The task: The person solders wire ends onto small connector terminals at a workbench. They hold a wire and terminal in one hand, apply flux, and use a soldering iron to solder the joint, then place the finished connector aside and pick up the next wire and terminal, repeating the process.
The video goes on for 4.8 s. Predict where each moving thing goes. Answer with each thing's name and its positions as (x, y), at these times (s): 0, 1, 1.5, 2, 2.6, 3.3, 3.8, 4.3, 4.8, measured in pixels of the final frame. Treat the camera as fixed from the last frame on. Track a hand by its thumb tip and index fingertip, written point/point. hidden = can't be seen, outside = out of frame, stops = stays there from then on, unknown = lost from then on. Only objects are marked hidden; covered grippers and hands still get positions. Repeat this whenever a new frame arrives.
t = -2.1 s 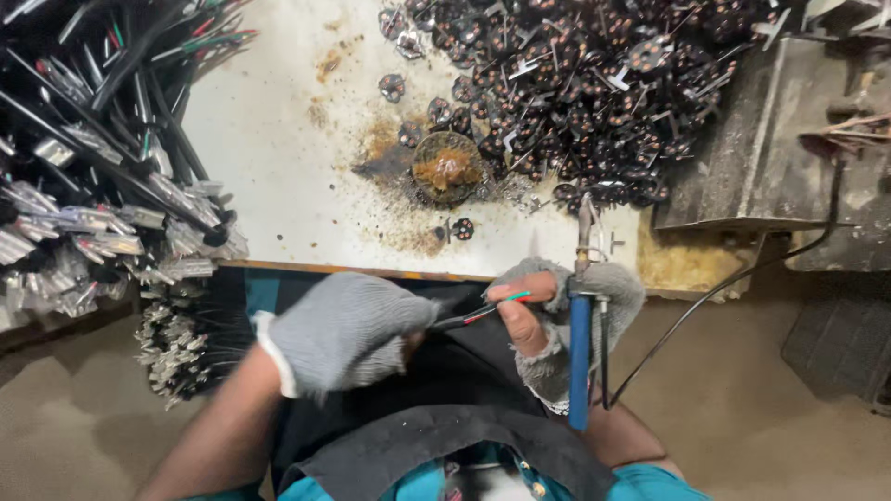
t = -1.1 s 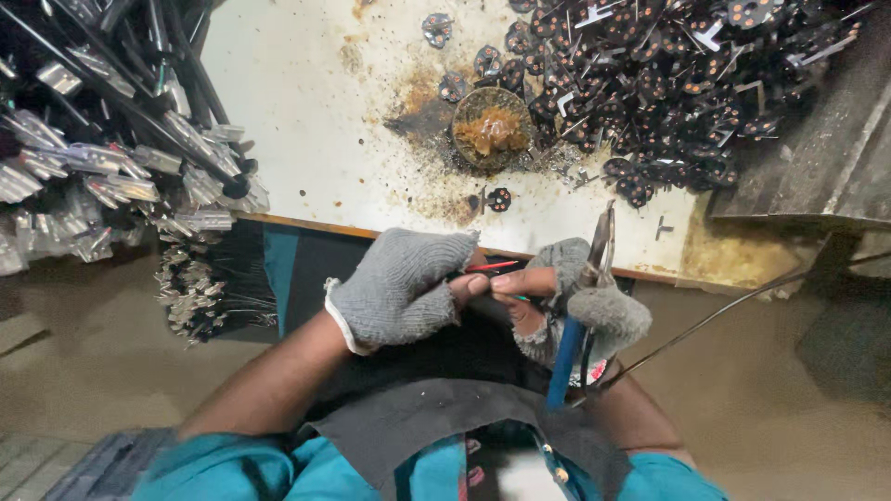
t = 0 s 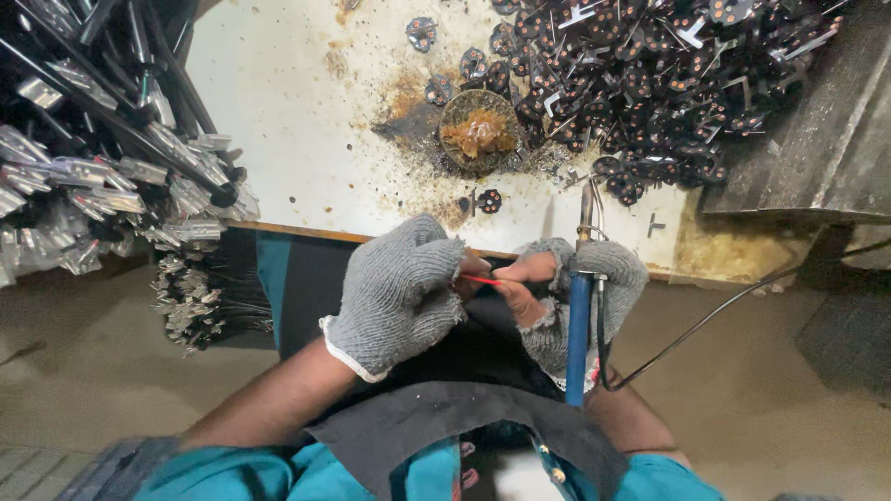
blue-handled soldering iron: (581, 292) (571, 279) (568, 283) (592, 230) (533, 234) (547, 277) (541, 305) (540, 307) (527, 306)
black cable with red and green wires: (471, 278) (466, 282) (470, 264) (418, 166) (430, 151) (463, 216) (468, 214) (472, 215) (478, 215)
left hand: (463, 293)/(476, 271) (465, 299)/(477, 278) (475, 279)/(468, 263) (443, 180)/(424, 163) (452, 159)/(436, 138) (461, 233)/(456, 217) (468, 229)/(458, 214) stops
right hand: (496, 283)/(509, 283) (498, 283)/(507, 274) (497, 278)/(502, 268) (525, 215)/(564, 206) (502, 219)/(495, 189) (510, 301)/(533, 239) (512, 285)/(514, 267) (512, 288)/(512, 268) (496, 279)/(511, 309)

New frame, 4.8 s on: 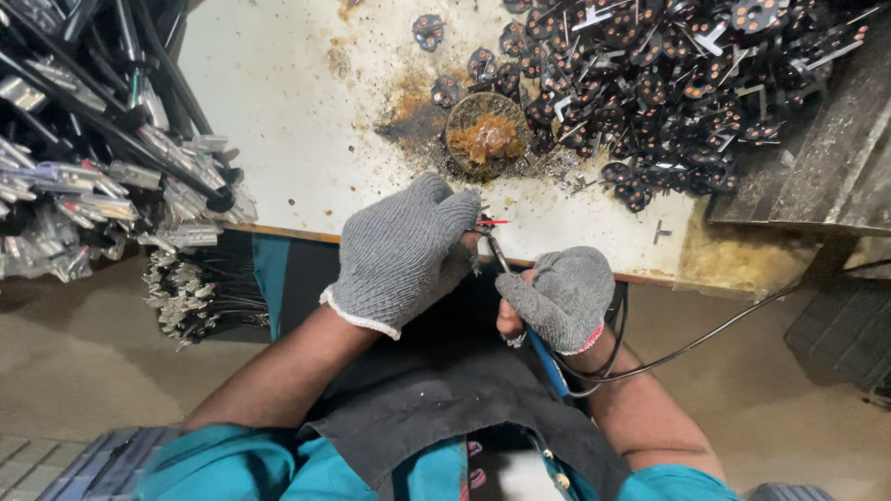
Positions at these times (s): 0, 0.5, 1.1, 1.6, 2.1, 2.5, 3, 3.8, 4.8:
blue-handled soldering iron: (528, 313) (538, 312) (529, 314) (537, 303) (597, 315) (574, 266) (560, 271) (577, 279) (572, 263)
black cable with red and green wires: (482, 223) (481, 221) (480, 222) (478, 222) (478, 221) (478, 221) (462, 234) (481, 271) (481, 260)
small round black connector terminal: (484, 224) (484, 224) (484, 224) (484, 224) (484, 224) (484, 224) (485, 243) (490, 208) (470, 199)
left hand: (470, 242)/(465, 220) (471, 236)/(463, 217) (474, 235)/(462, 221) (474, 236)/(462, 219) (473, 232)/(464, 218) (477, 239)/(459, 223) (472, 249)/(461, 224) (472, 278)/(472, 269) (477, 276)/(473, 259)
right hand: (496, 286)/(511, 315) (512, 292)/(513, 273) (505, 297)/(503, 281) (502, 287)/(506, 265) (560, 276)/(576, 250) (518, 246)/(521, 250) (508, 246)/(516, 237) (537, 269)/(510, 257) (494, 267)/(507, 255)

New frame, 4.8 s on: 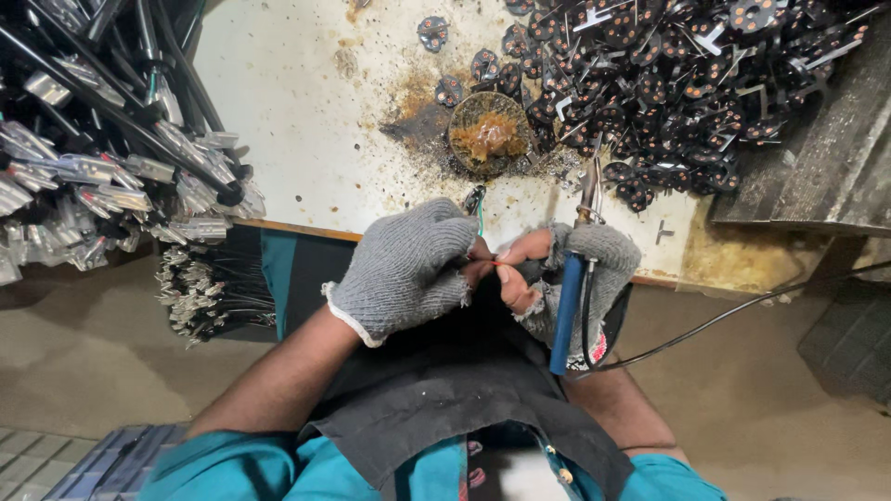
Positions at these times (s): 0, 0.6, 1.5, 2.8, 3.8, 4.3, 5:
blue-handled soldering iron: (575, 264) (573, 281) (583, 255) (532, 259) (549, 292) (535, 316) (541, 313)
black cable with red and green wires: (484, 260) (475, 264) (420, 144) (459, 220) (461, 222) (472, 226) (475, 224)
small round black connector terminal: (473, 199) (462, 206) (407, 77) (475, 219) (477, 217) stops
left hand: (480, 276)/(476, 258) (480, 262)/(463, 260) (443, 156)/(427, 154) (461, 239)/(450, 216) (467, 231)/(463, 212) stops
right hand: (498, 267)/(510, 256) (499, 261)/(515, 251) (516, 225)/(526, 222) (477, 235)/(496, 215) (495, 295)/(515, 245) (508, 284)/(516, 277) (514, 295)/(515, 275)

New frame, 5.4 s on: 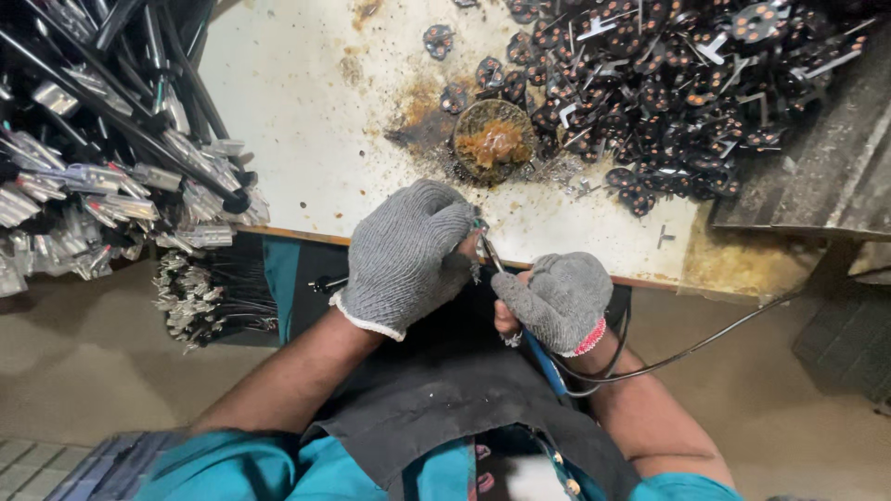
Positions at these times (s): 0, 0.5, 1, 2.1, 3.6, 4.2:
blue-handled soldering iron: (526, 323) (529, 317) (662, 243) (560, 235) (560, 266) (546, 256)
small round black connector terminal: (480, 227) (480, 223) (481, 223) (483, 224) (496, 238) hidden
left hand: (476, 238)/(467, 225) (473, 235)/(468, 223) (472, 233)/(470, 221) (471, 235)/(470, 223) (479, 252)/(472, 233) (590, 206)/(572, 186)
right hand: (493, 284)/(507, 313) (503, 296)/(495, 285) (606, 206)/(648, 194) (530, 213)/(529, 199) (492, 257)/(503, 219) (539, 210)/(531, 181)

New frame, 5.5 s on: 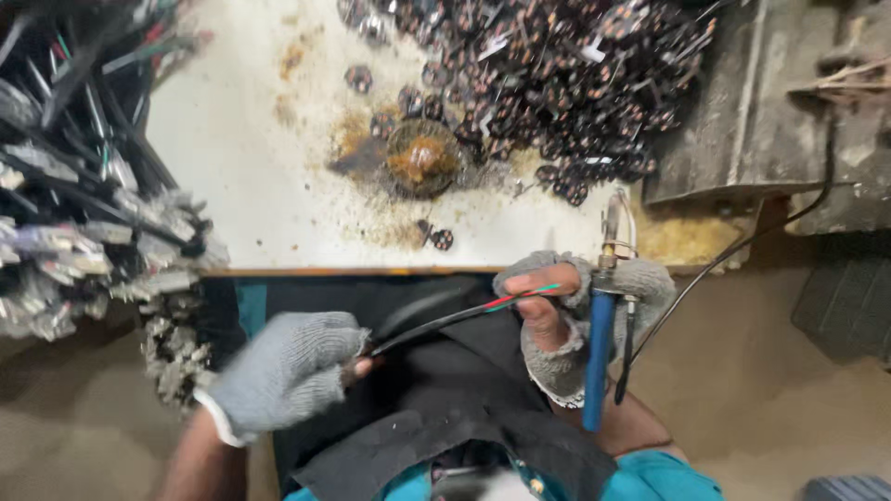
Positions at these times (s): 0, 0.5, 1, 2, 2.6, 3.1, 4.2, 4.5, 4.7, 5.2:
blue-handled soldering iron: (603, 309) (570, 320) (560, 310) (547, 301) (526, 261) (499, 266) (512, 315) (507, 320) (509, 319) (515, 318)
black cable with red and green wires: (432, 326) (454, 309) (451, 298) (436, 303) (372, 195) (367, 211) (433, 252) stops
left hand: (366, 371)/(364, 359) (441, 324)/(428, 313) (438, 331)/(446, 317) (455, 315)/(433, 306) (398, 194)/(375, 193) (391, 209)/(372, 210) (432, 261)/(419, 252) (433, 267)/(423, 248) stops
right hand: (519, 297)/(516, 283) (485, 310)/(494, 297) (480, 300)/(483, 291) (476, 306)/(480, 298) (469, 242)/(473, 236) (447, 257)/(455, 235) (481, 296)/(477, 278) (477, 290)/(486, 285) (481, 303)/(472, 287) (488, 305)/(483, 285)

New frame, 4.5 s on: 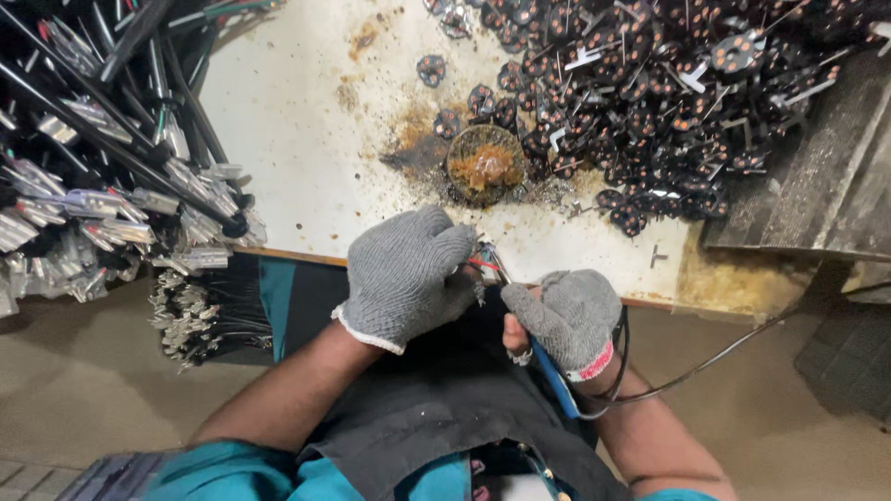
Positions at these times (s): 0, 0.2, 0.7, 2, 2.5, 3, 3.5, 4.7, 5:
blue-handled soldering iron: (533, 337) (535, 335) (545, 338) (559, 282) (557, 266) (558, 288) (557, 290) (572, 276) (571, 276)
black cable with red and green wires: (475, 262) (475, 261) (473, 261) (474, 254) (465, 247) (459, 255) (460, 272) (422, 181) (424, 182)
small round black connector terminal: (483, 252) (483, 252) (483, 252) (487, 246) (475, 236) (470, 222) (474, 224) (427, 115) (427, 117)
left hand: (469, 273)/(463, 253) (472, 276)/(462, 254) (471, 277)/(460, 254) (473, 269)/(462, 247) (465, 287)/(467, 243) (458, 262)/(448, 254) (461, 279)/(454, 265) (453, 189)/(435, 186) (459, 183)/(440, 180)
right hand: (507, 301)/(516, 297) (507, 313)/(502, 297) (517, 320)/(518, 299) (529, 261)/(555, 230) (511, 249)/(538, 233) (488, 295)/(510, 273) (485, 270)/(495, 278) (513, 240)/(523, 243) (511, 241)/(524, 242)

